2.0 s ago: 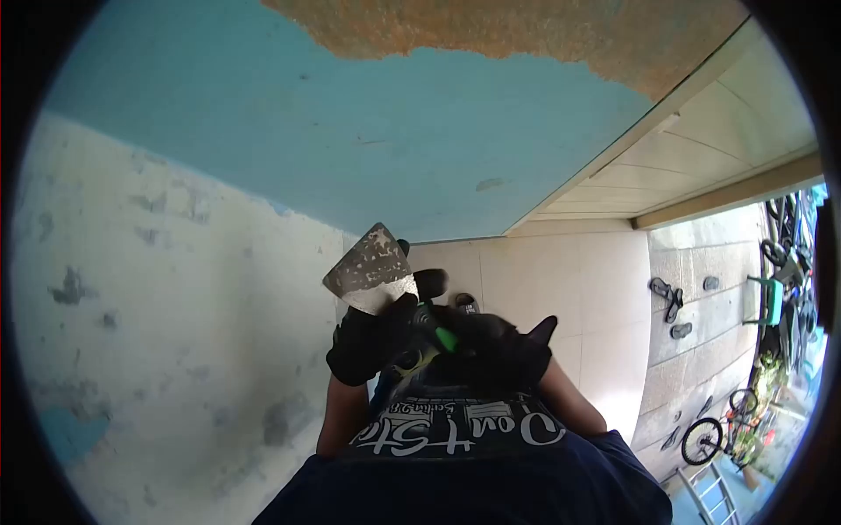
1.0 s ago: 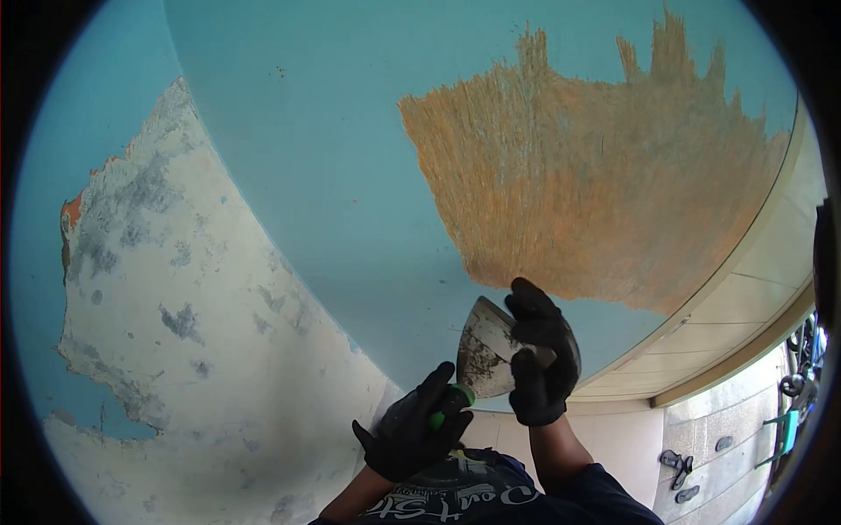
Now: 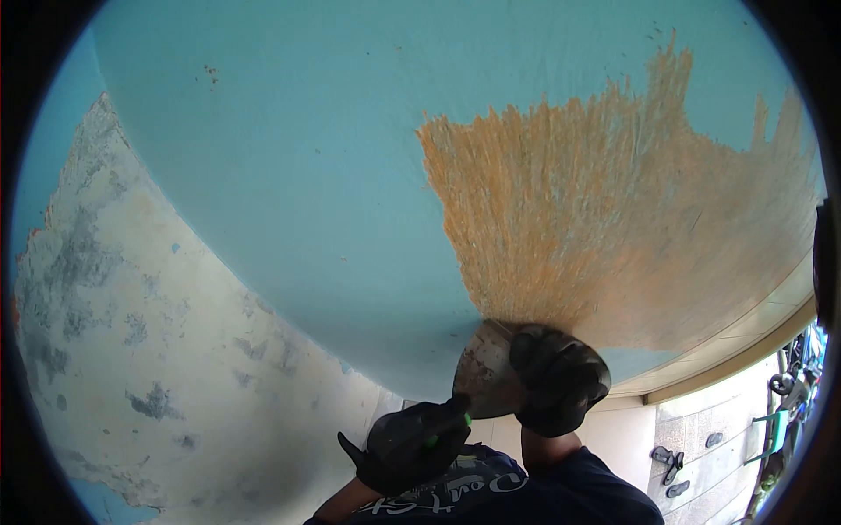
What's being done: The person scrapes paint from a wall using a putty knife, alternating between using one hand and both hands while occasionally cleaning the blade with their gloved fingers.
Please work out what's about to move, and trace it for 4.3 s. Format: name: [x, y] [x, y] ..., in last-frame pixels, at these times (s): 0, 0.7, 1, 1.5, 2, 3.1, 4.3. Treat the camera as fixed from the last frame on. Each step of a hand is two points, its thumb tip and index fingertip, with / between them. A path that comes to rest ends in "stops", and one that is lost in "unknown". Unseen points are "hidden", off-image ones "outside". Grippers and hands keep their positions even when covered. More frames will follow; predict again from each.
putty knife with green and black handle: [482, 382] [477, 383] [477, 386] [479, 386] [478, 388] [467, 386] [513, 449]
left hand: [459, 431]/[461, 401] [457, 434]/[453, 416] [460, 439]/[458, 419] [463, 442]/[459, 421] [462, 441]/[458, 423] [446, 431]/[442, 418] [481, 485]/[481, 456]
right hand: [564, 398]/[553, 405] [570, 378]/[552, 402] [568, 372]/[546, 396] [579, 377]/[549, 397] [586, 377]/[547, 395] [593, 369]/[548, 388] [568, 469]/[604, 399]

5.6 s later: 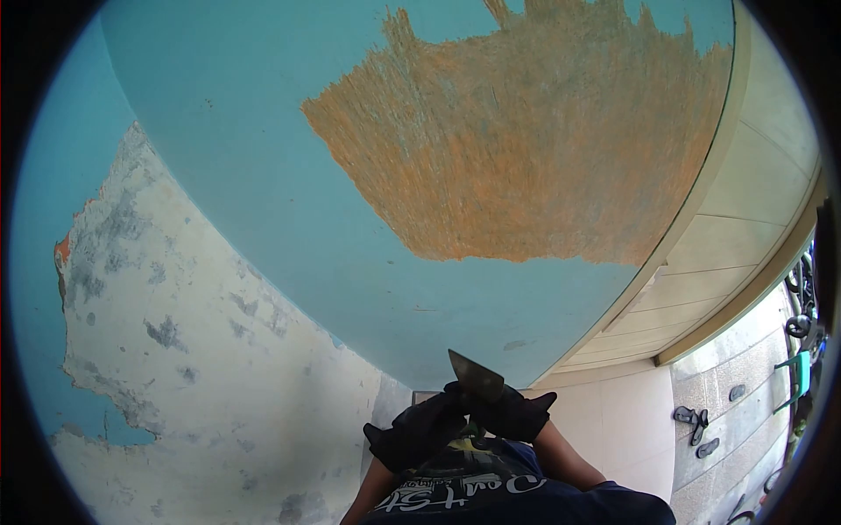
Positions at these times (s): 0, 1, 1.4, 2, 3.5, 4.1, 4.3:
putty knife with green and black handle: [478, 382] [472, 382] [474, 374] [478, 376] [438, 369] [438, 332] [410, 330]
left hand: [465, 420]/[464, 393] [425, 379]/[429, 374] [428, 372]/[431, 367] [437, 378]/[443, 367] [401, 378]/[401, 356] [447, 361]/[446, 339] [414, 363]/[428, 351]
right hand: [466, 398]/[454, 389] [480, 413]/[476, 395] [489, 413]/[488, 385] [493, 402]/[493, 380] [512, 371]/[503, 351] [444, 409]/[444, 378] [487, 353]/[496, 316]

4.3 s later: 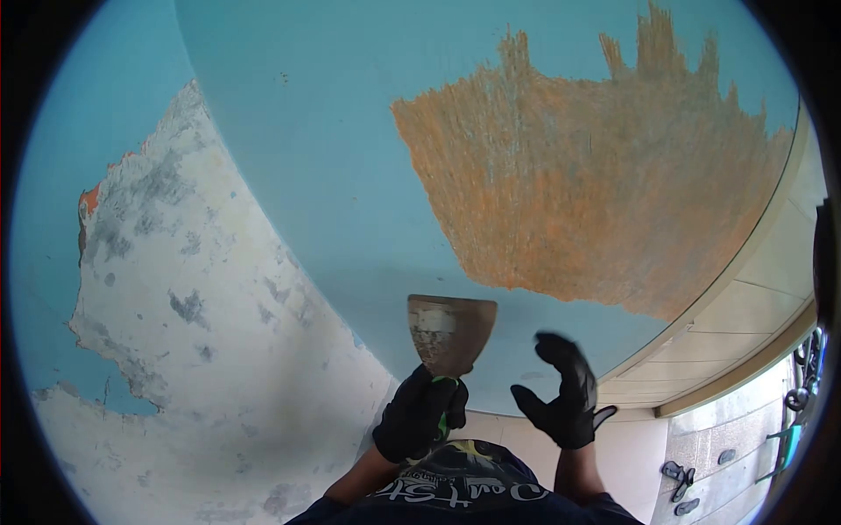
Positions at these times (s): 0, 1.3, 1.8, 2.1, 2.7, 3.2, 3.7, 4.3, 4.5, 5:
putty knife with green and black handle: [448, 350] [462, 325] [467, 325] [463, 325] [466, 316] [462, 321] [456, 313] [453, 310] [455, 318] [458, 321]
left hand: [447, 383]/[462, 374] [451, 388]/[437, 346] [456, 391]/[439, 348] [460, 393]/[441, 347] [462, 386]/[443, 343] [458, 388]/[441, 347] [454, 386]/[434, 346] [445, 373]/[427, 334] [448, 386]/[433, 345] [450, 386]/[433, 347]
right hand: [518, 385]/[536, 352] [487, 314]/[471, 299] [493, 324]/[477, 310] [489, 322]/[473, 312] [493, 314]/[476, 303] [486, 321]/[471, 312] [479, 314]/[463, 307] [469, 309]/[460, 296] [469, 315]/[463, 302] [473, 317]/[477, 306]

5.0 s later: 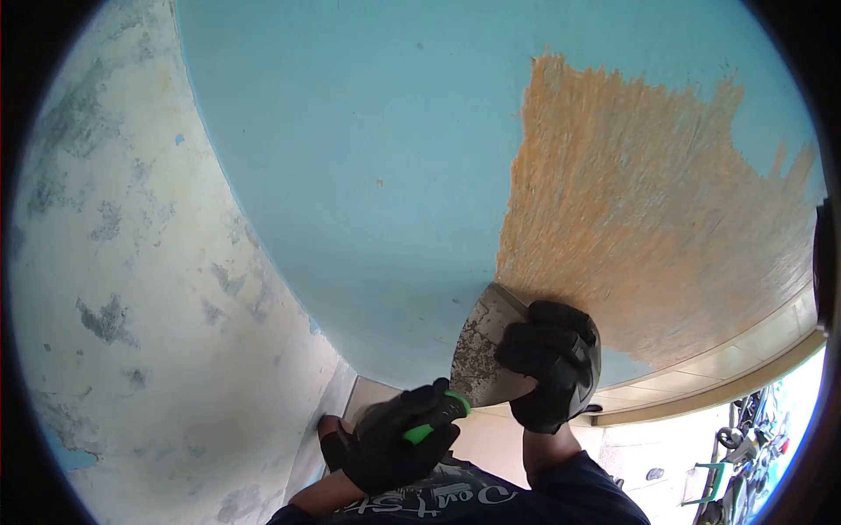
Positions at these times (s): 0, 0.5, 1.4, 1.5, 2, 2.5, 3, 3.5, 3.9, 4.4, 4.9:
left hand: [452, 431]/[441, 389] [457, 434]/[447, 396] [452, 429]/[440, 385] [451, 426]/[440, 381] [452, 429]/[439, 386] [444, 430]/[437, 389] [438, 426]/[433, 382] [438, 424]/[435, 376] [435, 428]/[430, 384] [443, 423]/[432, 375] [445, 425]/[434, 392]

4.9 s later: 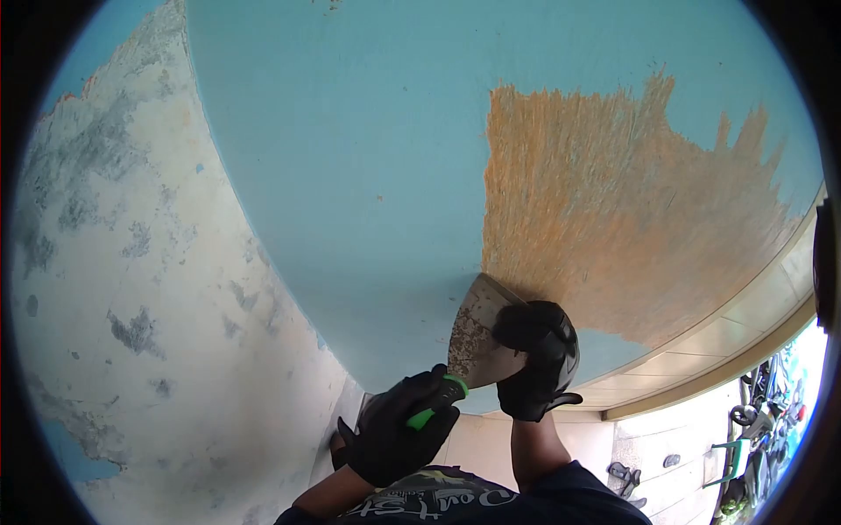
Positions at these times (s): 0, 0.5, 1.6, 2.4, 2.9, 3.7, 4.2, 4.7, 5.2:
putty knife with green and black handle: [474, 350] [479, 351] [500, 344] [439, 362] [475, 361] [493, 344] [494, 338] [497, 353] [495, 333]
left hand: [453, 412]/[440, 380] [451, 414]/[441, 381] [482, 310]/[482, 331] [422, 363]/[418, 362] [462, 376]/[449, 356] [495, 357]/[482, 310] [484, 334]/[485, 314] [486, 344]/[488, 337] [485, 317]/[486, 313]
right hand: [495, 345]/[497, 334] [535, 325]/[559, 292] [467, 373]/[472, 345] [484, 426]/[489, 393] [542, 409]/[559, 383] [547, 383]/[534, 352] [544, 382]/[530, 346] [546, 395]/[539, 363] [541, 381]/[529, 340]

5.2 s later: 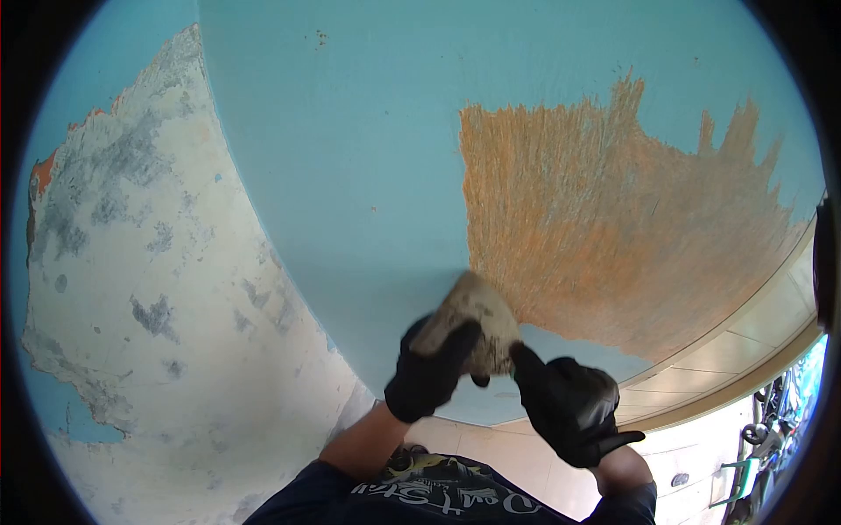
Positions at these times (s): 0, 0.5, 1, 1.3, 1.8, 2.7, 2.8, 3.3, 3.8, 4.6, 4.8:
putty knife with green and black handle: [485, 339] [475, 352] [481, 347] [479, 348] [479, 383] [473, 351] [475, 348] [476, 337] [463, 352] [475, 335] [460, 348]
left hand: [473, 322]/[477, 319] [466, 346]/[469, 337] [472, 337]/[475, 337] [472, 341]/[470, 334] [468, 379]/[476, 349] [470, 343]/[469, 316] [472, 346]/[471, 319] [461, 316]/[466, 310] [453, 341]/[459, 327] [462, 315]/[466, 299] [449, 330]/[456, 324]
right hand: [531, 389]/[518, 347] [515, 400]/[510, 361] [523, 397]/[518, 361] [514, 397]/[511, 360] [515, 433]/[521, 408] [510, 408]/[511, 379] [512, 405]/[513, 375] [507, 381]/[508, 348] [496, 400]/[501, 369] [502, 386]/[512, 351] [491, 398]/[498, 364]

